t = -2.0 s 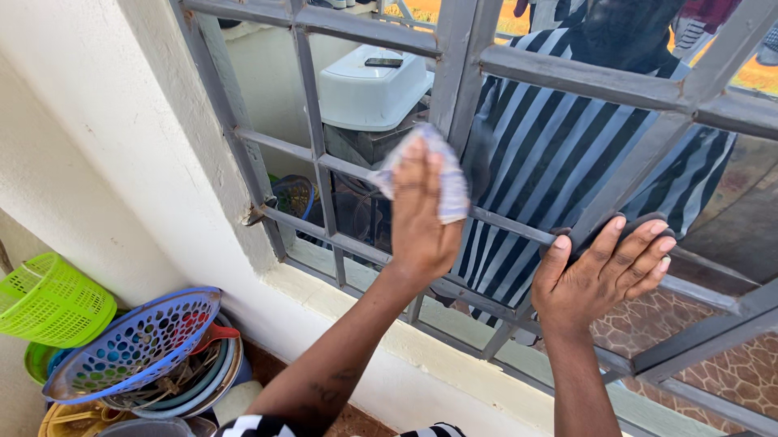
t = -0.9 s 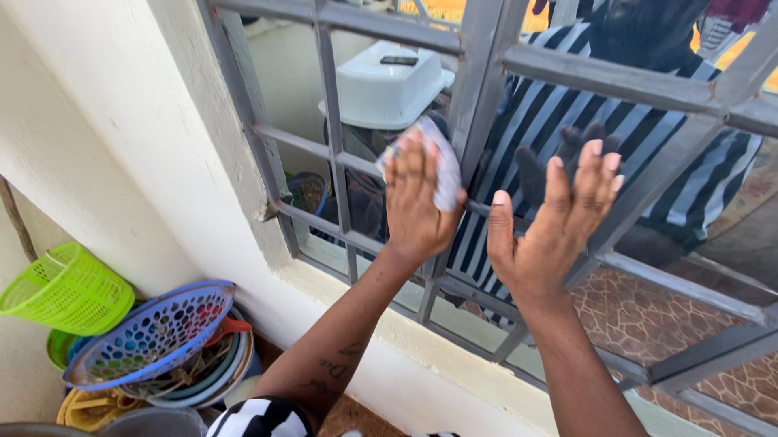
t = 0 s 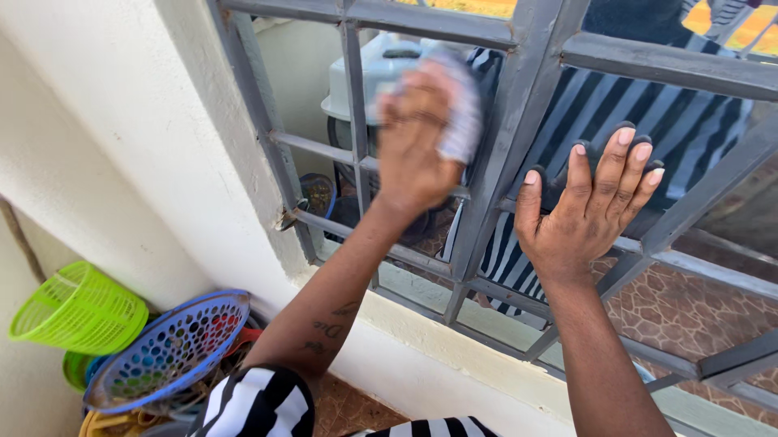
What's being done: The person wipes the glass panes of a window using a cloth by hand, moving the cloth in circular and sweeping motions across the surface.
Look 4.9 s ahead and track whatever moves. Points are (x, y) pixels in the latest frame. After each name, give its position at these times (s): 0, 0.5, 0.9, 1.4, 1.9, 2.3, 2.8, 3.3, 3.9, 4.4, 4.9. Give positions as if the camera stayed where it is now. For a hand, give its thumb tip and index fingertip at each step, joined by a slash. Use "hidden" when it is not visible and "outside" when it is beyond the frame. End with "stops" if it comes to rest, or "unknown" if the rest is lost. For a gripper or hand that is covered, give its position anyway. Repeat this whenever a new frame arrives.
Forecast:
white and purple patterned cloth: (440, 103) (389, 76) (430, 81) (510, 99) (414, 140) (417, 151) (433, 200) (423, 197) (373, 100) (373, 74) (374, 67)
left hand: (475, 137)/(468, 82) (414, 95)/(377, 49) (457, 97)/(406, 45) (527, 132)/(506, 73) (446, 147)/(398, 109) (443, 179)/(423, 140) (430, 213)/(425, 180) (427, 212)/(423, 178) (377, 126)/(363, 83) (373, 108)/(362, 55) (426, 85)/(355, 31)
right hand: (533, 182)/(578, 146) (534, 185)/(577, 152) (529, 189)/(574, 155) (545, 184)/(593, 146) (547, 190)/(594, 153) (498, 170)/(546, 132) (469, 178)/(503, 140) (479, 186)/(503, 152) (469, 187)/(502, 159) (468, 190)/(507, 163) (464, 190)/(502, 166)

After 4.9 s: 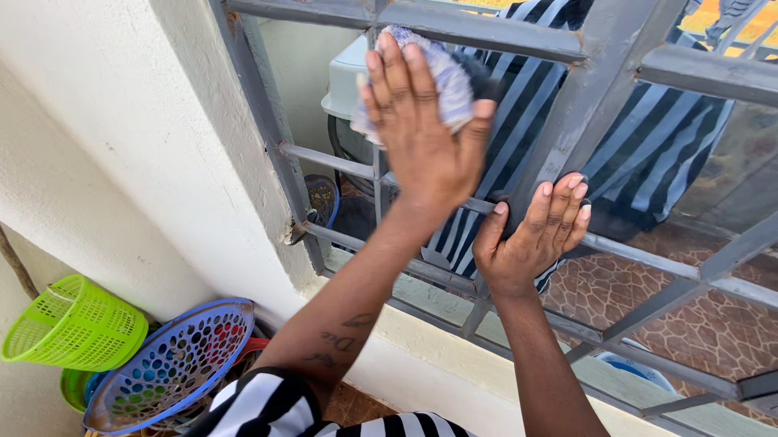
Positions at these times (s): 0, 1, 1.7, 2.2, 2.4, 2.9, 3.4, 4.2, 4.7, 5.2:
white and purple patterned cloth: (425, 83) (480, 202) (364, 186) (347, 140) (301, 76) (296, 60) (289, 62) (364, 103) (351, 169) (343, 172)
left hand: (482, 103)/(406, 43) (503, 230)/(517, 184) (360, 183)/(342, 152) (378, 167)/(364, 122) (349, 89)/(294, 44) (339, 77)/(290, 24) (326, 53)/(268, 19) (408, 138)/(374, 82) (371, 182)/(345, 145) (358, 180)/(337, 149)
right hand: (504, 207)/(550, 184) (527, 226)/(566, 189) (467, 230)/(508, 190) (410, 188)/(432, 161) stops

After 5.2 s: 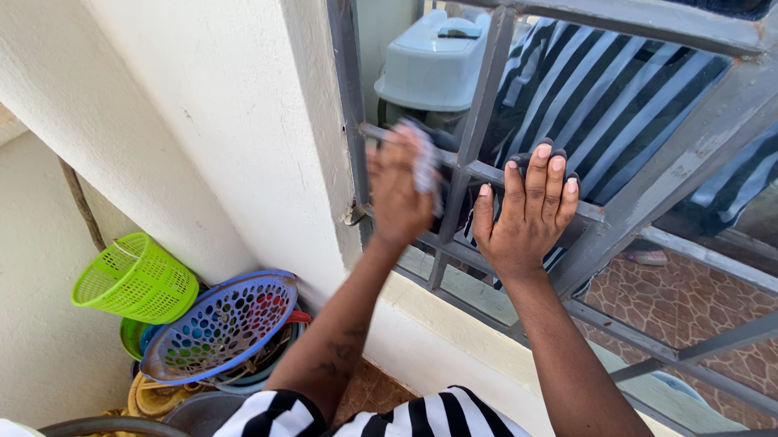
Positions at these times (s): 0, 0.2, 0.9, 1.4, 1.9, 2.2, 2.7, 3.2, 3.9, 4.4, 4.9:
white and purple patterned cloth: (416, 160) (379, 139) (468, 149) (467, 165) (476, 145) (422, 70) (383, 32) (441, 58) (414, 94) (425, 150) (422, 173)
left hand: (431, 170)/(413, 135) (404, 150)/(375, 121) (482, 163)/(468, 116) (473, 175)/(467, 135) (488, 150)/(479, 101) (435, 77)/(410, 44) (428, 35)/outside (478, 104)/(471, 43) (460, 115)/(414, 71) (452, 182)/(438, 139) (425, 191)/(422, 159)
right hand: (488, 189)/(512, 162) (488, 188)/(512, 162) (489, 189)/(508, 165) (486, 191)/(506, 168) (488, 193)/(506, 170) (488, 192)/(506, 172) (487, 197)/(506, 175) (483, 196)/(505, 173) (482, 197)/(505, 172) (478, 208)/(504, 176) (466, 252)/(500, 218)

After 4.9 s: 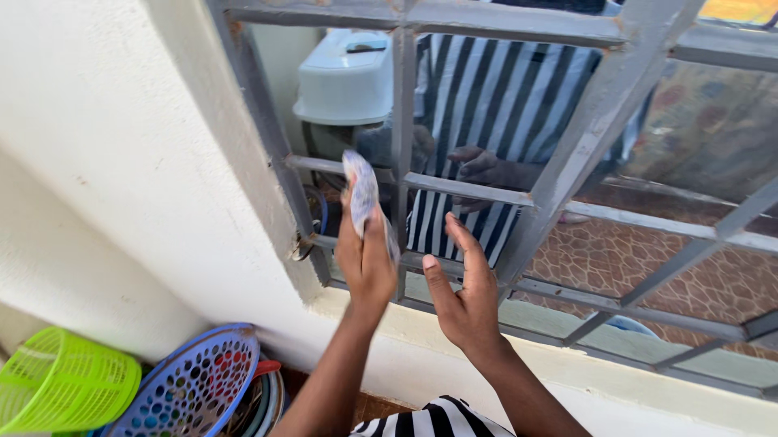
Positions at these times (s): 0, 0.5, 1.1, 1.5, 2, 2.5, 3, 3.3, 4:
white and purple patterned cloth: (365, 197) (490, 270) (452, 337) (466, 334) (446, 247) (514, 167) (523, 143) (584, 216) (623, 140)
left hand: (372, 215)/(361, 183) (484, 327)/(496, 282) (448, 301)/(474, 314) (444, 309)/(475, 308) (444, 260)/(457, 238) (540, 201)/(523, 138) (549, 174)/(531, 112) (599, 245)/(618, 198) (635, 178)/(639, 115)
right hand: (427, 264)/(450, 222) (502, 288)/(485, 262) (470, 324)/(473, 291) (497, 315)/(491, 283) (548, 300)/(552, 276) (568, 319)/(561, 292) (566, 321)/(553, 300) (563, 334)/(549, 312) (582, 318)/(567, 299)

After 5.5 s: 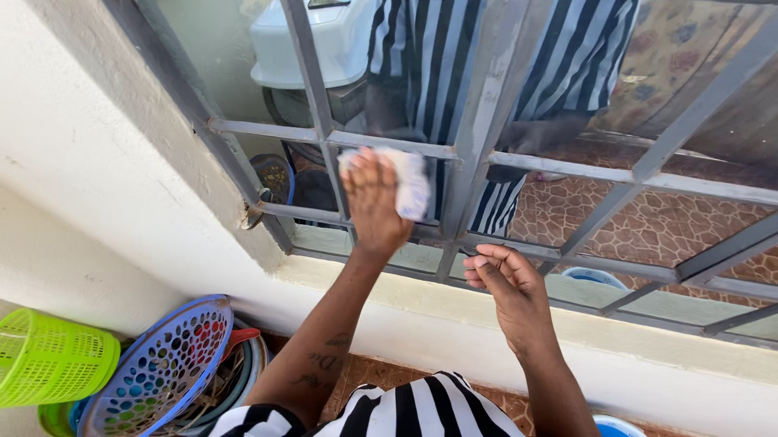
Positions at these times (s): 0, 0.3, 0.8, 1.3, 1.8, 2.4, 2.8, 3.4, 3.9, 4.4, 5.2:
white and purple patterned cloth: (391, 182) (387, 206) (376, 205) (390, 219) (403, 198) (343, 210) (357, 226) (365, 229) (347, 224) (346, 222) (353, 172)
left hand: (413, 196)/(383, 160) (404, 221)/(380, 183) (395, 216)/(354, 184) (411, 234)/(386, 197) (415, 216)/(407, 180) (357, 225)/(344, 199) (366, 246)/(370, 219) (379, 252)/(371, 219) (366, 236)/(345, 210) (368, 233)/(346, 208) (389, 173)/(339, 153)
right hand: (481, 264)/(476, 250) (448, 265)/(442, 251) (435, 256)/(429, 242) (444, 251)/(439, 238) (455, 250)/(450, 239) (452, 250)/(449, 240) (430, 256)/(431, 242) (448, 254)/(473, 230) (436, 267)/(466, 234) (430, 279)/(472, 235) (432, 282)/(471, 236)

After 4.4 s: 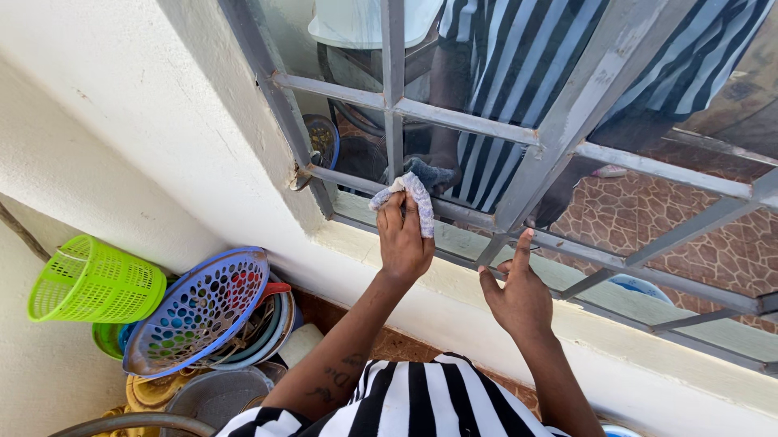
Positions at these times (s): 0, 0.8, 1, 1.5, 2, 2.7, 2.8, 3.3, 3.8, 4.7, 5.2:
white and purple patterned cloth: (406, 202) (428, 150) (493, 178) (504, 179) (495, 194) (492, 196) (502, 181) (416, 205) (419, 206) (587, 275) (549, 229)
left hand: (427, 216)/(408, 187) (467, 156)/(416, 128) (499, 199)/(481, 155) (515, 199)/(496, 155) (513, 216)/(504, 171) (516, 224)/(510, 178) (527, 218)/(514, 170) (434, 223)/(429, 191) (445, 218)/(428, 192) (578, 325)/(589, 281) (531, 301)/(512, 287)
right hand: (482, 273)/(537, 234) (484, 276)/(535, 234) (483, 274)/(535, 234) (485, 280)/(536, 236) (486, 284)/(534, 236) (487, 284)/(538, 238) (486, 282)/(540, 238) (486, 280)/(537, 235) (487, 279)/(541, 234) (598, 291)/(567, 274) (532, 248)/(560, 218)

